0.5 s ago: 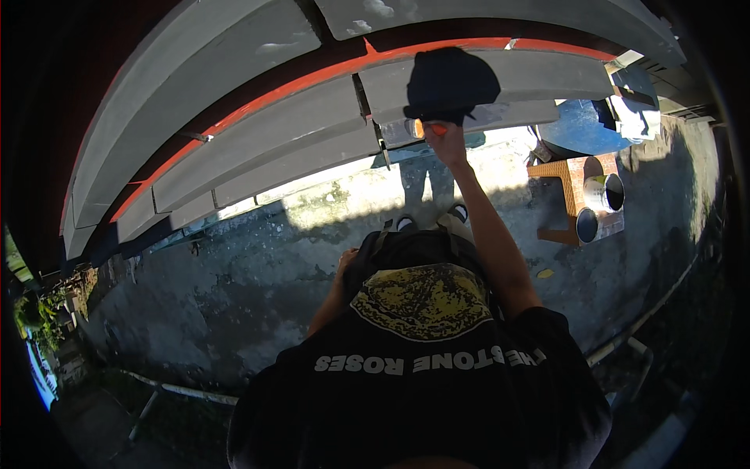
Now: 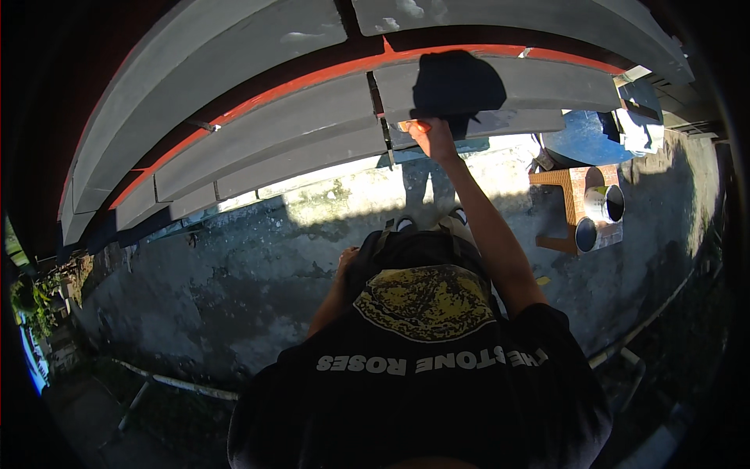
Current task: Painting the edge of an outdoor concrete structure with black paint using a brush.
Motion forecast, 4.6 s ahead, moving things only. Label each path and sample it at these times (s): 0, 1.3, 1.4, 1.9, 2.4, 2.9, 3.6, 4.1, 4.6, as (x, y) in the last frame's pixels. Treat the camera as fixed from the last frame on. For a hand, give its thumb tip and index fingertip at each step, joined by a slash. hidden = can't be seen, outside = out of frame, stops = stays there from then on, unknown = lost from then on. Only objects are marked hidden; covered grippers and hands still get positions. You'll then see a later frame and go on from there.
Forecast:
orange-handled paintbrush: (411, 127) (422, 128) (451, 123) (399, 132) (507, 119) (496, 125) (456, 120) (382, 138) (457, 121)
right hand: (410, 130)/(413, 126) (422, 123)/(425, 121) (442, 118)/(449, 117) (397, 132)/(398, 126) (498, 113)/(502, 112) (488, 119)/(485, 116) (454, 116)/(457, 116) (383, 139)/(384, 128) (444, 118)/(449, 115)

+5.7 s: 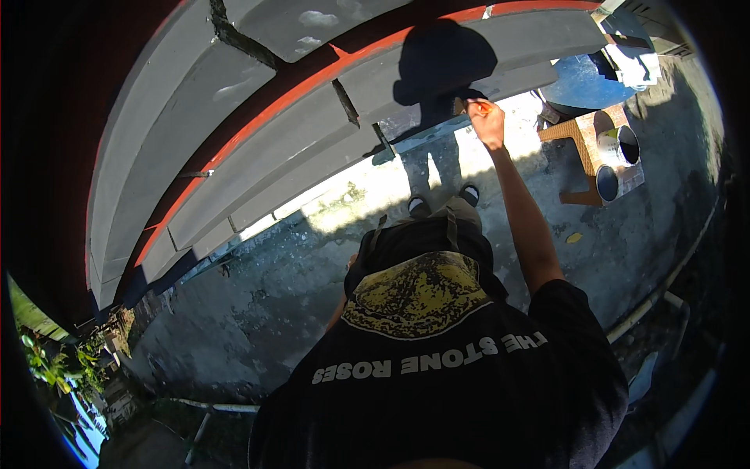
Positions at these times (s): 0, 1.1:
orange-handled paintbrush: (471, 107) (411, 135)
right hand: (468, 102)/(470, 100) (411, 132)/(411, 127)

